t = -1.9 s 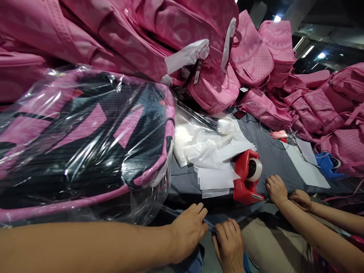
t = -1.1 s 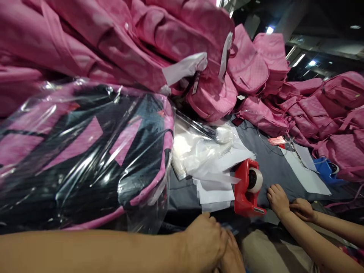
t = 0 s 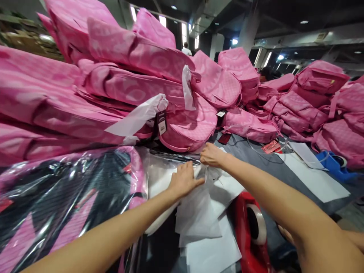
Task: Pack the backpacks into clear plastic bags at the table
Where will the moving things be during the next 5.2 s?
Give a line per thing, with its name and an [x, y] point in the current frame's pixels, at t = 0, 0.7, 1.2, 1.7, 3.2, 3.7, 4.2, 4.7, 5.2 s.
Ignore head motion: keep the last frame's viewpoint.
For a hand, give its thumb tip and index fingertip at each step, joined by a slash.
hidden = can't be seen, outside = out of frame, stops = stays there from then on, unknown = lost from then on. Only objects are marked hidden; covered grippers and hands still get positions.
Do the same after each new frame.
pink and black backpack in clear plastic bag: [65, 216] [65, 216] [65, 216] [65, 216] [116, 217] [113, 222] [110, 221] [111, 224] [107, 230]
stack of whitish plastic bags: [168, 186] [179, 160] [193, 159] [186, 190] [182, 197] stops
left hand: [201, 178]/[193, 168] [188, 148]/[186, 151] [191, 155]/[191, 154] [175, 211]/[176, 189] unknown
right hand: [202, 160]/[206, 163] [210, 150]/[205, 141] [223, 194]/[222, 198] [182, 220]/[179, 222] unknown

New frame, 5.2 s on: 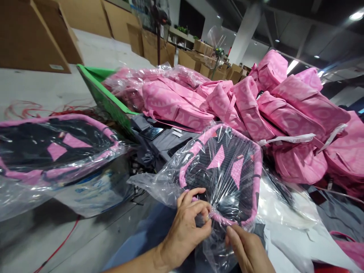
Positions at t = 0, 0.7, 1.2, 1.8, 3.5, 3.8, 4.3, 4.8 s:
left hand: [202, 219]/[205, 222] [201, 220]/[204, 223] [200, 222]/[204, 226] [158, 239]/[173, 239] [181, 209]/[171, 215] [179, 209]/[171, 215] [179, 208]/[171, 216] [159, 233]/[166, 227]
right hand: [226, 227]/[225, 249] [214, 214]/[220, 238] [213, 210]/[223, 235] [204, 210]/[202, 197] unknown

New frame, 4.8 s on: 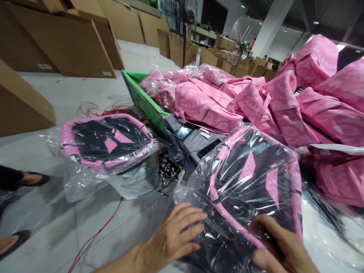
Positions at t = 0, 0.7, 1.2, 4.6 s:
pink and black backpack in clear plastic bag: [257, 186] [261, 185] [270, 183] [264, 186]
small black thread snips: [267, 239] outside [317, 222] [317, 222]
left hand: [196, 239]/[201, 234] [240, 250]/[253, 232] [240, 245]/[256, 216] [216, 228]/[217, 226]
right hand: [242, 239]/[243, 231] [347, 243]/[343, 240] [300, 258]/[314, 237] unknown

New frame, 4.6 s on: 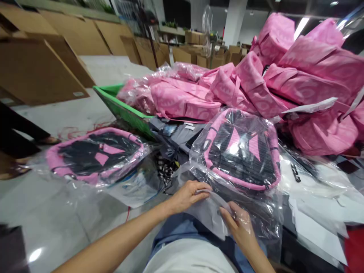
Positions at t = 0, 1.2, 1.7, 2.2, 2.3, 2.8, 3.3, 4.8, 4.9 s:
pink and black backpack in clear plastic bag: [242, 150] [241, 148] [239, 147] [241, 147] [242, 147] [242, 148] [241, 148] [299, 102] [288, 108]
left hand: [209, 192]/[211, 193] [219, 197]/[224, 197] [217, 194]/[224, 197] unknown

